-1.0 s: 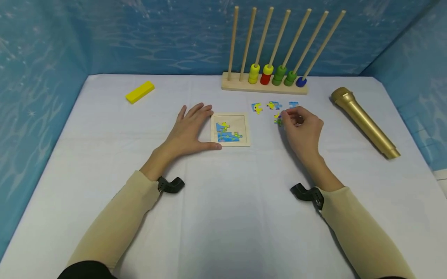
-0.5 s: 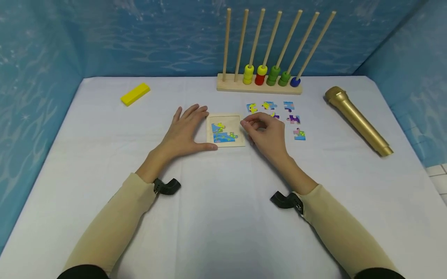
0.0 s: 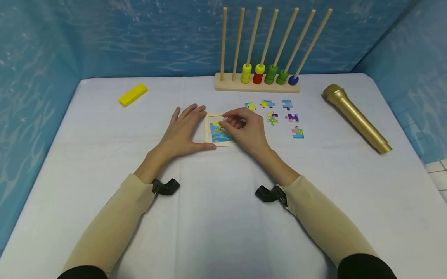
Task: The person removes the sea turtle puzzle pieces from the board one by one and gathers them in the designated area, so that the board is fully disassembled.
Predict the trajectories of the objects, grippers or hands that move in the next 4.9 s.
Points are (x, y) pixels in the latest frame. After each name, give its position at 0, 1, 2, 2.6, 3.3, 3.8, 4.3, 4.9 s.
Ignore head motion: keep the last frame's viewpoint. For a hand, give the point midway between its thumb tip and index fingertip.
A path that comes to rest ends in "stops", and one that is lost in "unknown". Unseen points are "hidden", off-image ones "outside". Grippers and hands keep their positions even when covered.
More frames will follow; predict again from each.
blue and yellow puzzle piece: (217, 128) (217, 126) (242, 121) (255, 121) hidden hidden hidden (255, 119)
right hand: (229, 120) (226, 126) (253, 117) (267, 114) (257, 118) (236, 134) stops

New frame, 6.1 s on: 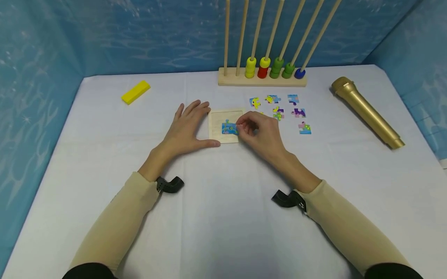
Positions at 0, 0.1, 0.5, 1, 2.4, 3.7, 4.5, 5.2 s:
blue puzzle piece with green patch: (235, 129) (234, 131) (233, 134) (234, 132) (281, 130) stops
right hand: (245, 126) (244, 126) (240, 129) (243, 126) (289, 124) (230, 130) (230, 135) (230, 136)

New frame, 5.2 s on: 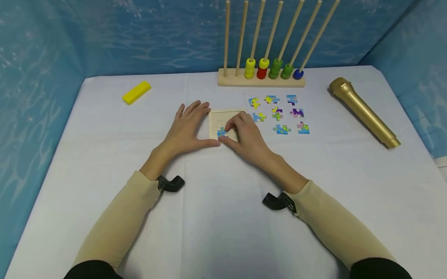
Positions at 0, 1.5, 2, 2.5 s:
blue corner puzzle piece: (222, 133) (226, 131) (262, 132) (261, 134)
right hand: (230, 135) (237, 129) (273, 127) (266, 134)

